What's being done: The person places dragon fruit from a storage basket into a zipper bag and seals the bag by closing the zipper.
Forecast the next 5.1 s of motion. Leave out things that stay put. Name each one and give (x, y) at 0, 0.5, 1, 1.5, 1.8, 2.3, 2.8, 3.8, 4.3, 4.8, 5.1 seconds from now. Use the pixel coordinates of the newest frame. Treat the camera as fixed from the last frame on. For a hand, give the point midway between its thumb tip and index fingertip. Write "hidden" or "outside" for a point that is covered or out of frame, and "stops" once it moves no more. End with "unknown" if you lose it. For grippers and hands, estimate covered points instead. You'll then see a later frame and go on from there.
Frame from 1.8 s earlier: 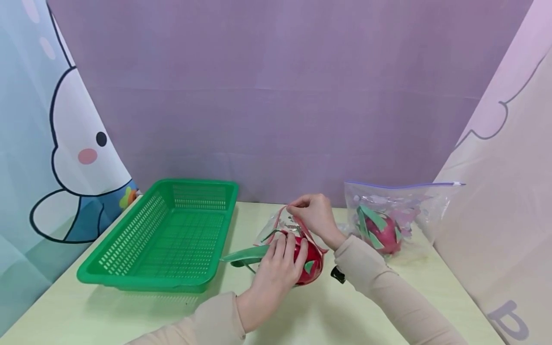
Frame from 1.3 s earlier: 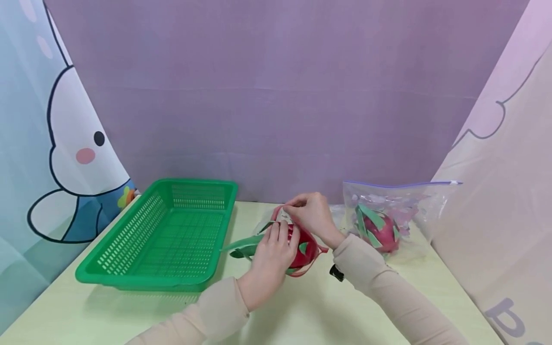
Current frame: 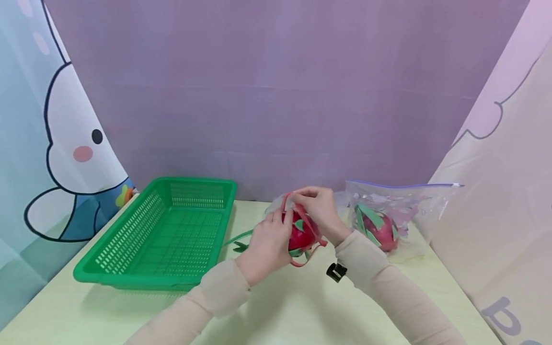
dragon fruit: (291, 234) (273, 233) (283, 260) (296, 280) (299, 281) (297, 281) (293, 277) (297, 260) stops
clear bag with red zipper: (297, 224) (287, 226) (292, 242) (294, 249) (295, 251) (291, 251) (288, 251) (295, 251) stops
left hand: (289, 235) (266, 234) (283, 251) (297, 271) (295, 272) (293, 279) (295, 281) (254, 244) (271, 241) (273, 238) (267, 237)
right hand: (289, 194) (284, 195) (282, 205) (287, 204) (287, 206) (283, 215) (281, 218) (299, 210) (299, 211) (306, 211) (307, 211)

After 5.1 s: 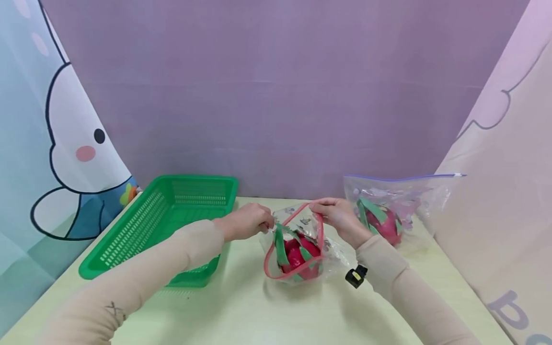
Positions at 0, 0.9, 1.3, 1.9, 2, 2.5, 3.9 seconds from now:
dragon fruit: (298, 259) (298, 259) (298, 259) (298, 259) (298, 259) (311, 239) (307, 226)
clear bag with red zipper: (299, 245) (291, 242) (287, 243) (283, 244) (284, 243) (292, 234) (298, 213)
left hand: (269, 233) (254, 225) (249, 228) (252, 235) (253, 234) (259, 214) (257, 176)
right hand: (308, 206) (301, 208) (308, 236) (307, 253) (309, 251) (333, 224) (354, 183)

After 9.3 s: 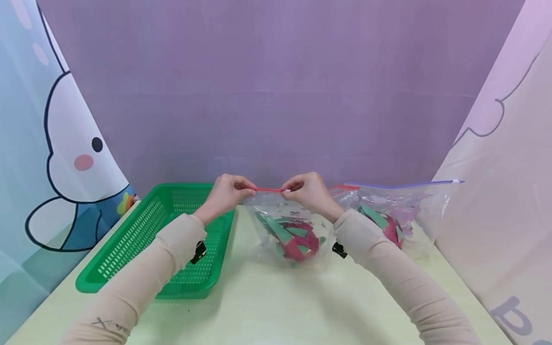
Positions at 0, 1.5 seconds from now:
right hand: (280, 194) (298, 193)

